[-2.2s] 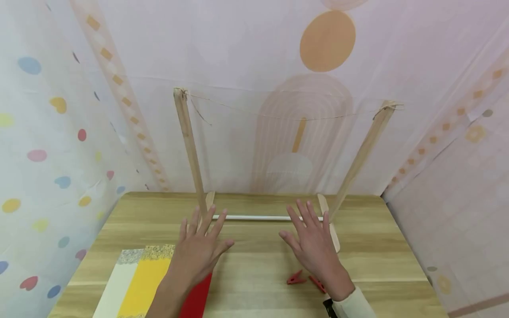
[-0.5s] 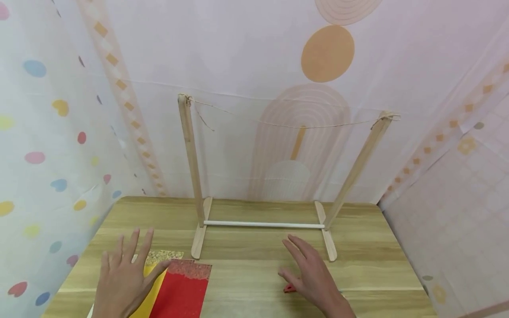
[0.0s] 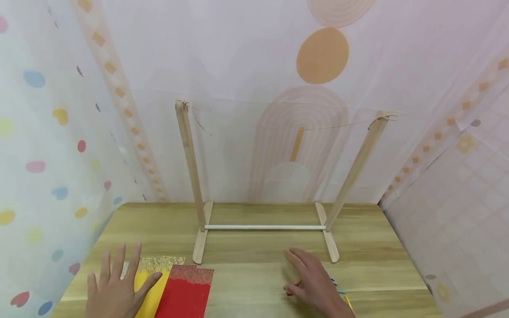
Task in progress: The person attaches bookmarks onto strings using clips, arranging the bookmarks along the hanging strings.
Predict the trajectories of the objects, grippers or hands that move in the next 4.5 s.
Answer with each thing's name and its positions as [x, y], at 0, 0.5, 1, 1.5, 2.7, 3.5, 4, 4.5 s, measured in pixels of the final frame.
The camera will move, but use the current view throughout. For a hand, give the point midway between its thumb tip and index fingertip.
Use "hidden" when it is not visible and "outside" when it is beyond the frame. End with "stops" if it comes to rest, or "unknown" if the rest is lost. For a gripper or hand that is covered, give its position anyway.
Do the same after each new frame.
cream bookmark with patterned ends: [127, 268] [127, 268] [127, 268] [127, 268] [127, 268] [99, 299] stops
red clothespin: [289, 292] [289, 292] [289, 292] [289, 292] [295, 288] [295, 287] [295, 286] [295, 279]
left hand: [139, 254] [131, 261] [126, 269] [118, 275] [99, 303] [99, 302] [99, 299] [99, 292]
right hand: [273, 268] [276, 276] [278, 280] [278, 288] [284, 284] [287, 285] [286, 282] [287, 276]

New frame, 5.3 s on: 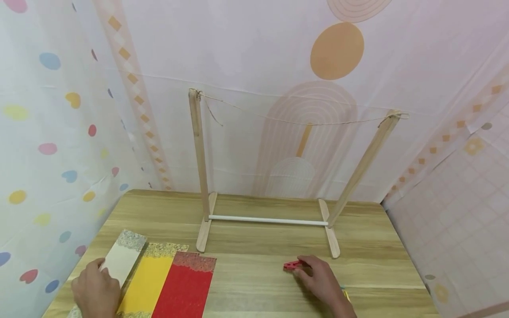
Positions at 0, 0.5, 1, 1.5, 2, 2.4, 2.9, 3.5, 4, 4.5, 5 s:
cream bookmark with patterned ends: [114, 269] [132, 259] [150, 250] [158, 241] [163, 237] [165, 230] [169, 220] [172, 213] [173, 208] [174, 201] [179, 195]
red clothespin: [293, 265] [293, 264] [291, 262] [289, 258] [285, 251] [282, 247] [278, 237] [275, 227] [269, 219] [267, 210] [267, 203]
left hand: [95, 265] [117, 249] [133, 242] [140, 235] [143, 231] [145, 225] [149, 215] [151, 210] [152, 204] [153, 197] [157, 191]
right hand: [283, 262] [283, 260] [281, 259] [278, 254] [275, 247] [271, 242] [269, 233] [265, 223] [259, 215] [256, 206] [257, 199]

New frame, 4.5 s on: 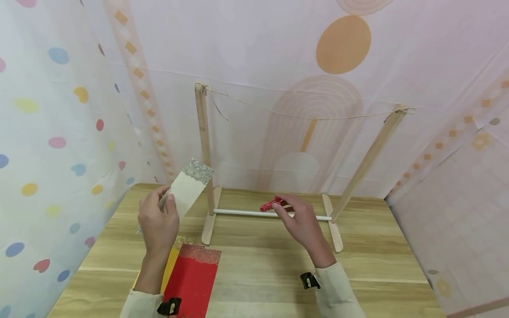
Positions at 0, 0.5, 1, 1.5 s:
cream bookmark with patterned ends: [181, 195] [185, 189] [187, 181] [193, 173]
red clothespin: [271, 205] [272, 197] [267, 187] [262, 170]
left hand: [160, 191] [164, 185] [165, 177] [170, 170]
right hand: [261, 201] [262, 194] [257, 184] [253, 166]

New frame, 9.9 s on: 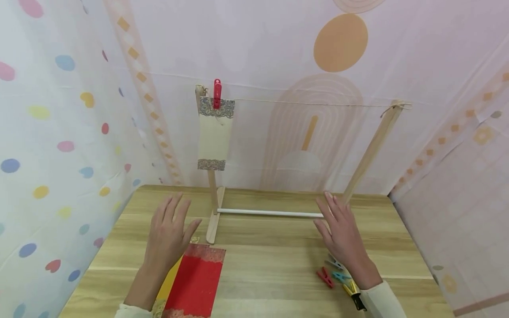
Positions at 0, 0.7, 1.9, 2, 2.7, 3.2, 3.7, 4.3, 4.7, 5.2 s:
yellow bookmark with patterned ends: [167, 280] [167, 280] [167, 280] [167, 280] [167, 280] [150, 264] [141, 274] [136, 270] [144, 250] [155, 235]
grey clothespin: [334, 262] hidden hidden hidden [331, 264] [331, 264] [333, 260] [330, 256] [327, 249] [316, 231]
left hand: [183, 209] [188, 227] [170, 236] [168, 238] [157, 251] [157, 255] [155, 250] [144, 239] [147, 232] [167, 219]
right hand: [304, 210] [310, 235] [314, 258] [315, 259] [314, 258] [315, 257] [316, 257] [313, 252] [308, 245] [298, 229]

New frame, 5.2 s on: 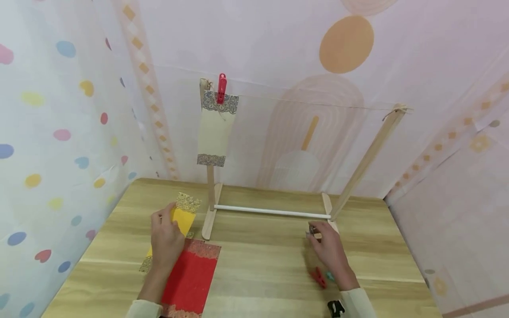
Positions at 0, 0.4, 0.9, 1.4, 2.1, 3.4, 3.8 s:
yellow bookmark with patterned ends: [175, 228] [190, 219] [197, 212] [201, 205] [212, 190] [231, 161] [233, 152]
grey clothespin: [313, 231] [302, 214] [286, 195] [280, 181] [271, 168] [263, 131] [262, 118]
left hand: [164, 213] [174, 206] [182, 199] [186, 191] [197, 176] [213, 147] [215, 139]
right hand: [295, 228] [286, 211] [272, 195] [265, 181] [256, 169] [250, 131] [250, 118]

